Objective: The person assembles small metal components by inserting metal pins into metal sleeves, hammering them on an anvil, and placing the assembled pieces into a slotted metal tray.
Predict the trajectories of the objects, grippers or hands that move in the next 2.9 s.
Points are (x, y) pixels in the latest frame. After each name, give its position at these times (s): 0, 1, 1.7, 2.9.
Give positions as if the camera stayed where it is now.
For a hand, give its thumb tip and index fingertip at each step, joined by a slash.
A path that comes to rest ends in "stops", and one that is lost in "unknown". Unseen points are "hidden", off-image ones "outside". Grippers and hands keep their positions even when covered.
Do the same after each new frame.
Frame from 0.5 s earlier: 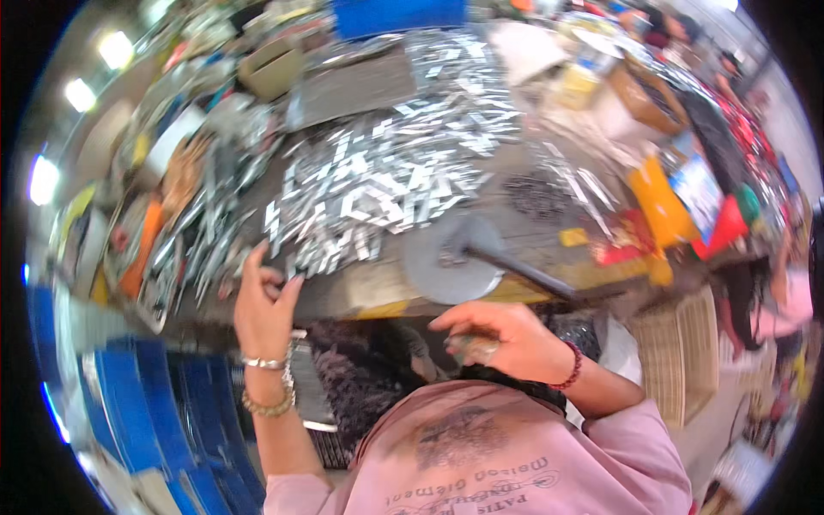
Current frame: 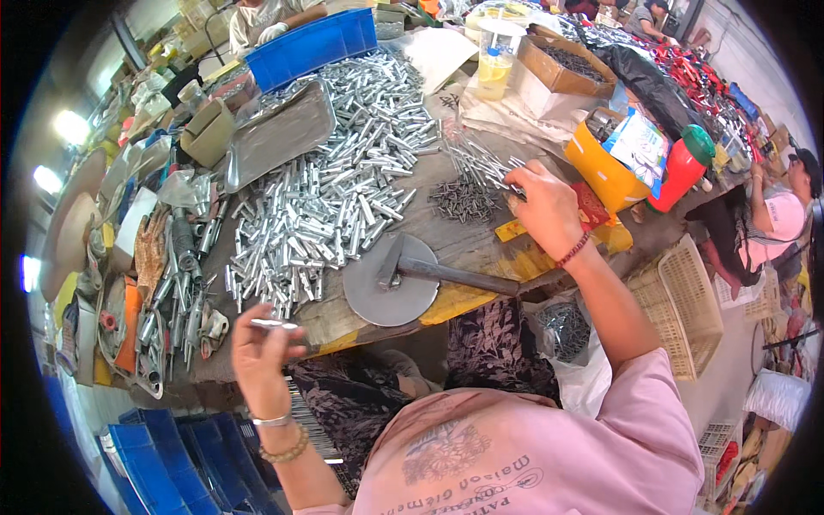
silver metal sleeve: (274, 324) (380, 303) (381, 309) (386, 303)
long thin metal pin: (510, 187) (401, 297) (416, 295) hidden
left hand: (279, 328)/(266, 305) (372, 313)/(371, 300) stops
right hand: (512, 198)/(512, 187) (434, 305)/(422, 294) (467, 242)/(455, 229) (409, 299)/(395, 293)

